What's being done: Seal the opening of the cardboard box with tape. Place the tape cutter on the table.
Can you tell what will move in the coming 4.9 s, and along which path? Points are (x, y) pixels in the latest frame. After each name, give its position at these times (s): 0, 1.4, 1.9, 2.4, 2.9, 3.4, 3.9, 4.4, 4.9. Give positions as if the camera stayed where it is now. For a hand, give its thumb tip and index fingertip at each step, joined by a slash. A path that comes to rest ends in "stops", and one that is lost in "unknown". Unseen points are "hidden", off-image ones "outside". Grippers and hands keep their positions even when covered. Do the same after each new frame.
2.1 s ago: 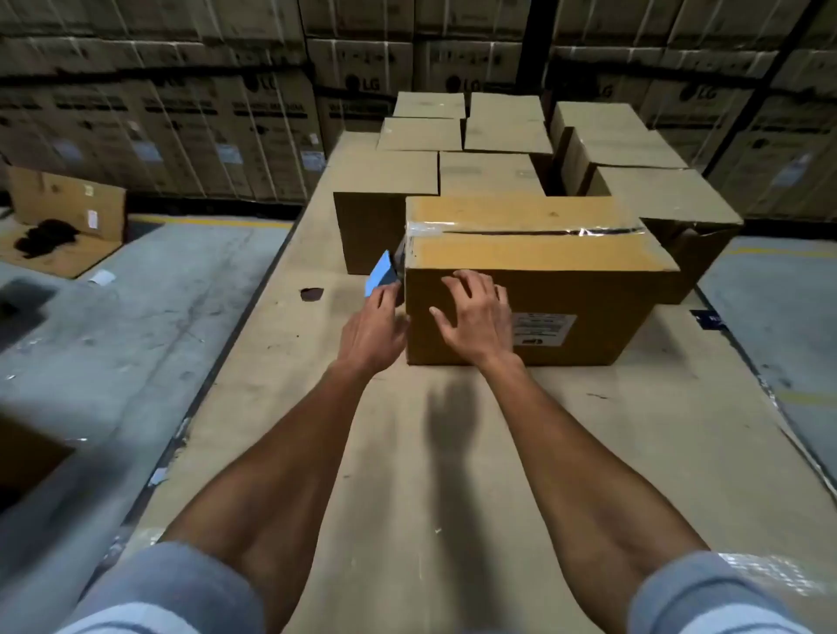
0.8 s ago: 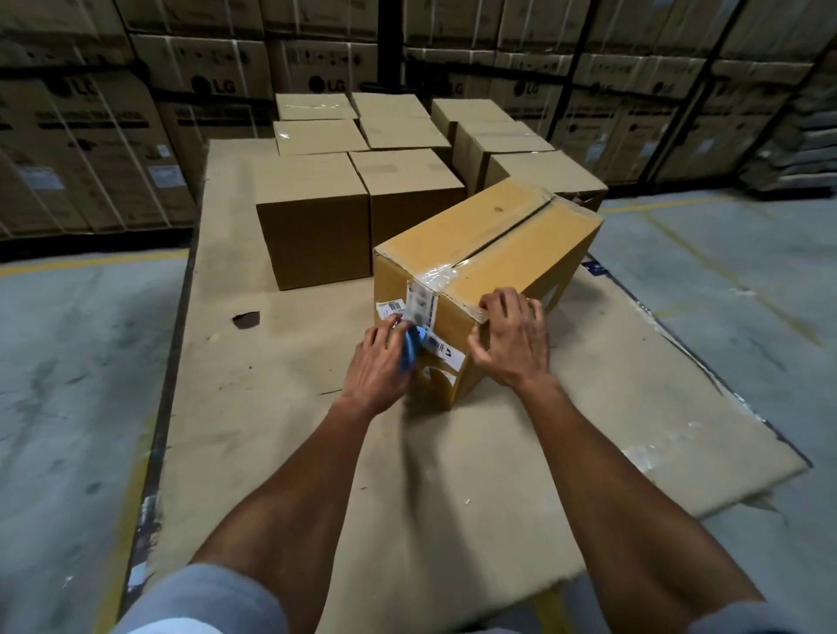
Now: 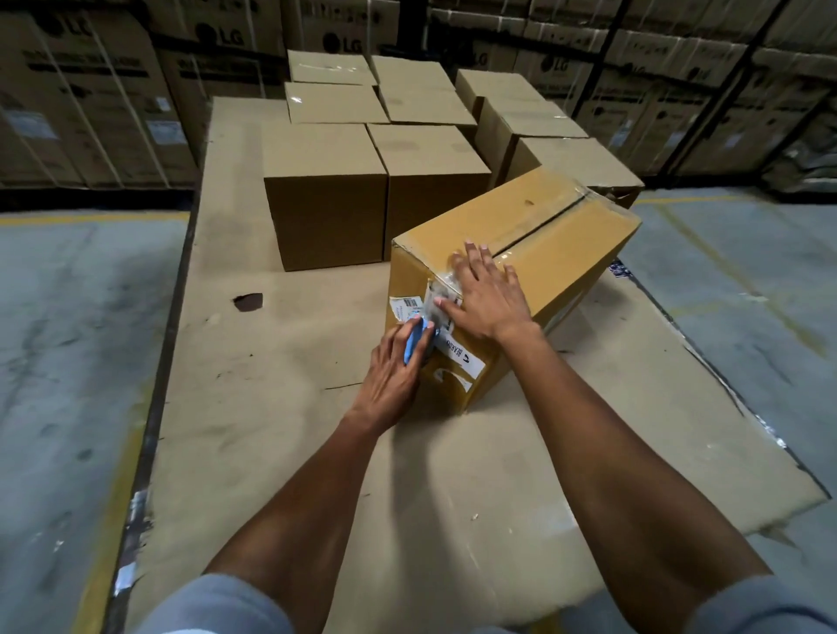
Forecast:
blue tape cutter with tape roll: (416, 341) (422, 340) (424, 332) (421, 329) (418, 337) (387, 346) (350, 375) (320, 367) (302, 374)
left hand: (408, 380)/(425, 323) (417, 377)/(430, 319) (417, 371)/(432, 317) (419, 359)/(436, 314) (414, 362)/(432, 322) (384, 342)/(391, 308) (349, 346)/(363, 333) (306, 330)/(309, 340) (296, 360)/(286, 353)
right hand: (436, 295)/(458, 248) (439, 324)/(464, 248) (433, 325)/(472, 245) (436, 324)/(472, 247) (434, 328)/(469, 249) (430, 326)/(427, 276) (383, 366)/(371, 320) (347, 382)/(348, 349) (321, 388)/(320, 363)

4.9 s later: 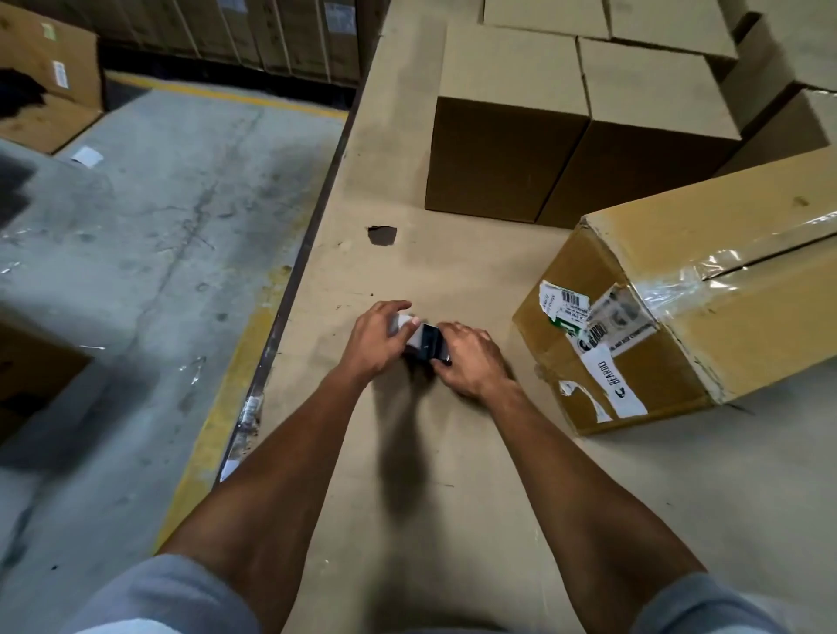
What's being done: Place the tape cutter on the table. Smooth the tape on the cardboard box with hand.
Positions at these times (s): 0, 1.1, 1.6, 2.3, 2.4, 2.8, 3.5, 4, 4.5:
blue tape cutter with tape roll: (418, 340) (449, 362) stops
left hand: (416, 322)/(408, 309) (642, 289)/(658, 242) (628, 312)/(645, 258) (632, 302)/(649, 258) (623, 310)/(650, 258) (623, 313)/(650, 256) (622, 309)/(650, 258) (590, 316)/(644, 254) (634, 302)/(646, 258)
right hand: (433, 360)/(439, 331) (666, 303)/(714, 270) (639, 313)/(714, 279) (649, 307)/(715, 271) (633, 315)/(717, 271) (628, 311)/(717, 269) (634, 311)/(718, 266) (614, 332)/(723, 268) (651, 308)/(718, 269)

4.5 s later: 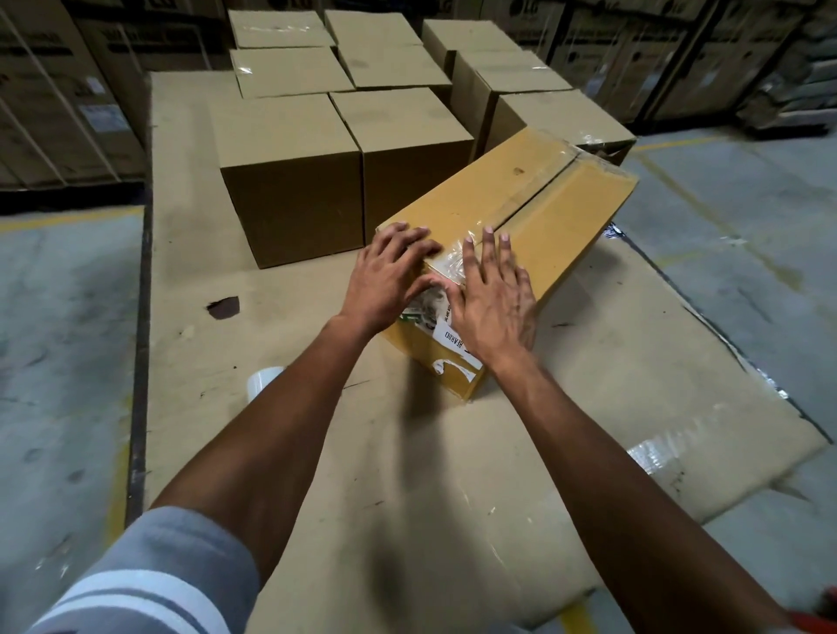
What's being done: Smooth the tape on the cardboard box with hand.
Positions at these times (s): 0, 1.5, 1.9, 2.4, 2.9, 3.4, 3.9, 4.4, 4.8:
yellow-brown taped cardboard box: (504, 251) (504, 251) (504, 251) (504, 251) (504, 251) (503, 253) (508, 264) (520, 265) (515, 262)
left hand: (440, 277)/(434, 242) (447, 284)/(456, 246) (437, 290)/(455, 248) (443, 274)/(456, 250) (430, 296)/(454, 247) (419, 293)/(451, 246) (395, 275)/(427, 232) (506, 307)/(470, 249) (443, 314)/(427, 246)
right hand: (446, 276)/(476, 232) (452, 281)/(468, 254) (449, 292)/(469, 256) (453, 279)/(470, 255) (445, 295)/(469, 255) (445, 314)/(470, 255) (427, 284)/(437, 239) (513, 279)/(529, 239) (483, 292)/(487, 248)

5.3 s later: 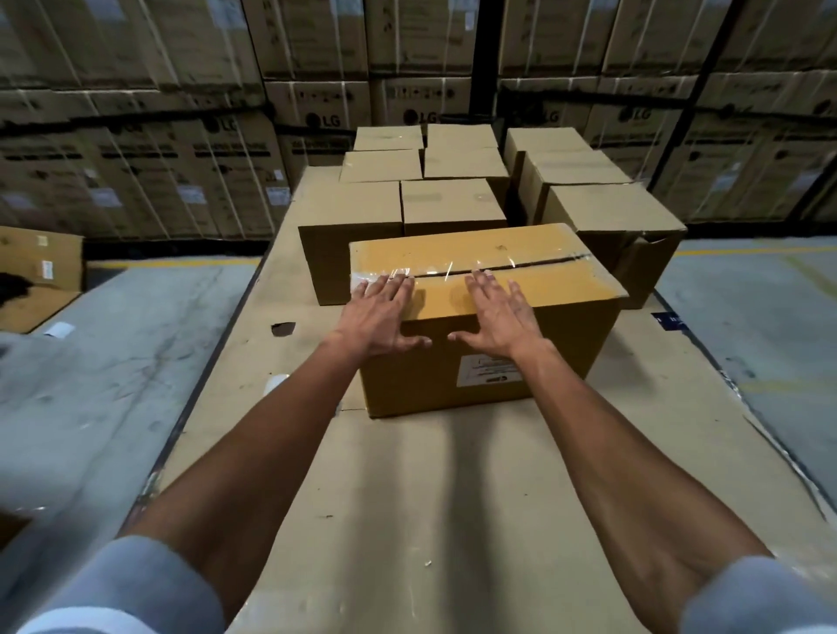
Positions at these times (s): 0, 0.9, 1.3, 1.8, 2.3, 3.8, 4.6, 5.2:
yellow-brown taped cardboard box: (481, 314) (463, 289) (460, 285) (467, 282) stops
blue tape cutter with tape roll: (280, 386) (280, 386) (280, 386) (280, 386) (293, 392) (296, 388) stops
left hand: (430, 341)/(409, 272) (399, 303)/(388, 252) (395, 295)/(385, 246) (367, 328)/(365, 286) (289, 393)/(290, 363) (300, 386)/(296, 370) (298, 382)/(289, 360) (312, 403)/(297, 362)
right hand: (449, 334)/(471, 271) (425, 301)/(448, 253) (424, 289)/(445, 248) (413, 322)/(421, 287) (342, 395)/(350, 400) (344, 398)/(346, 398) (347, 413)/(346, 406) (346, 399)/(344, 399)

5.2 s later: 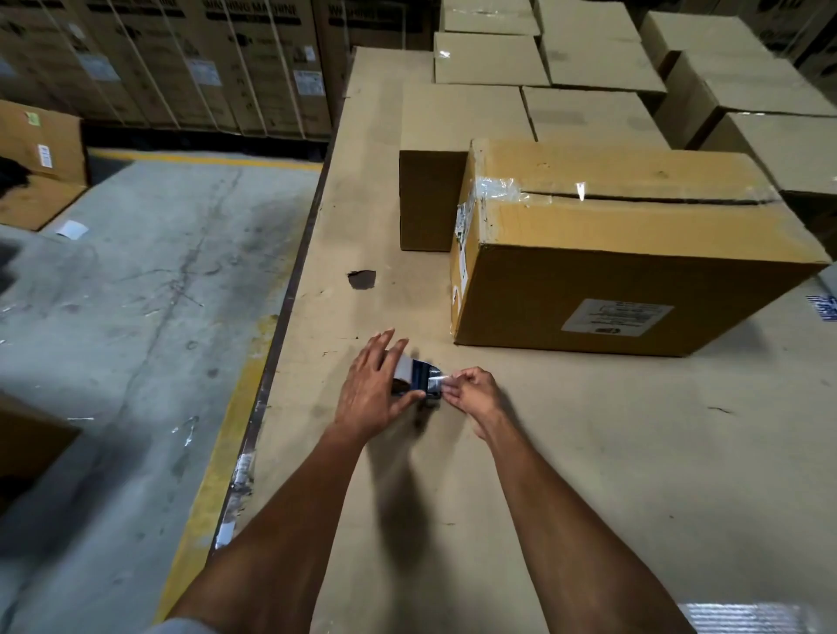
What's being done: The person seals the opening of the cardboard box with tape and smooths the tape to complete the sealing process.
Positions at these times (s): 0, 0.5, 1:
blue tape cutter with tape roll: (416, 378) (389, 347) (380, 300)
left hand: (424, 391)/(401, 337) (379, 362)/(380, 314) (364, 316)/(375, 272)
right hand: (453, 381)/(453, 383) (424, 345)/(423, 348) (423, 293)/(407, 302)

